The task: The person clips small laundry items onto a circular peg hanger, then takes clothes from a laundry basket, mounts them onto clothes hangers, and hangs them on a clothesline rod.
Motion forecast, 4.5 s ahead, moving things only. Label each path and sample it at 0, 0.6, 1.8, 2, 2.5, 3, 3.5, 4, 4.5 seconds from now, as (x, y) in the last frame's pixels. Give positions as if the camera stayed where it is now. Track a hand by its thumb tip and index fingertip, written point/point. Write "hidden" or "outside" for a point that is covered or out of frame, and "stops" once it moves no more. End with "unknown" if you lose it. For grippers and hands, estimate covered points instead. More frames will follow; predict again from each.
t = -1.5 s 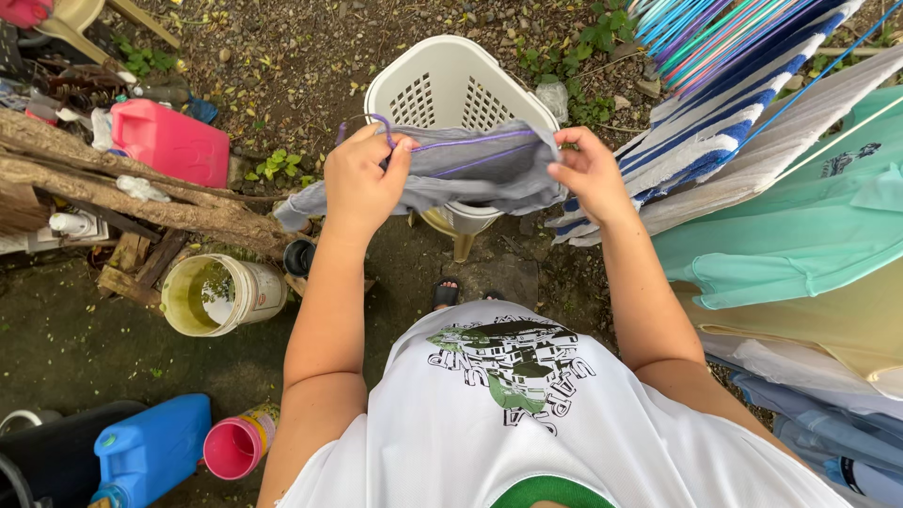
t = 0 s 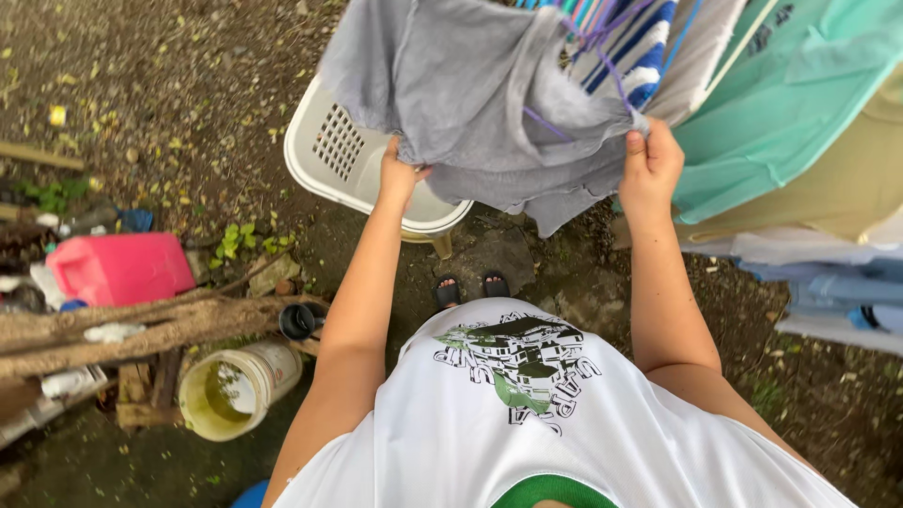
gray shirt: (487, 106) (794, 172) outside outside outside (860, 317) outside outside outside
purple clothes hanger: (600, 71) (837, 130) outside outside outside outside outside outside outside
off-white cloth on white hanger: (694, 68) (694, 68) (694, 68) (694, 68) (694, 68) (737, 126) (847, 63) (868, 24) (885, 14)
left hand: (430, 153)/(405, 134) (600, 154)/(578, 81) (662, 211)/(634, 202) (656, 196)/(623, 184) (645, 232)/(612, 217) (732, 185)/(740, 145) (795, 110)/(822, 75) (825, 82)/(836, 81) (842, 70)/(854, 64)
right hand: (630, 127)/(627, 124) (783, 194)/(782, 190) (827, 230)/(838, 219) (840, 251)/(878, 223) (810, 302)/(800, 281) (784, 310)/(777, 298) (823, 205)/(845, 178) outside (900, 73)/outside

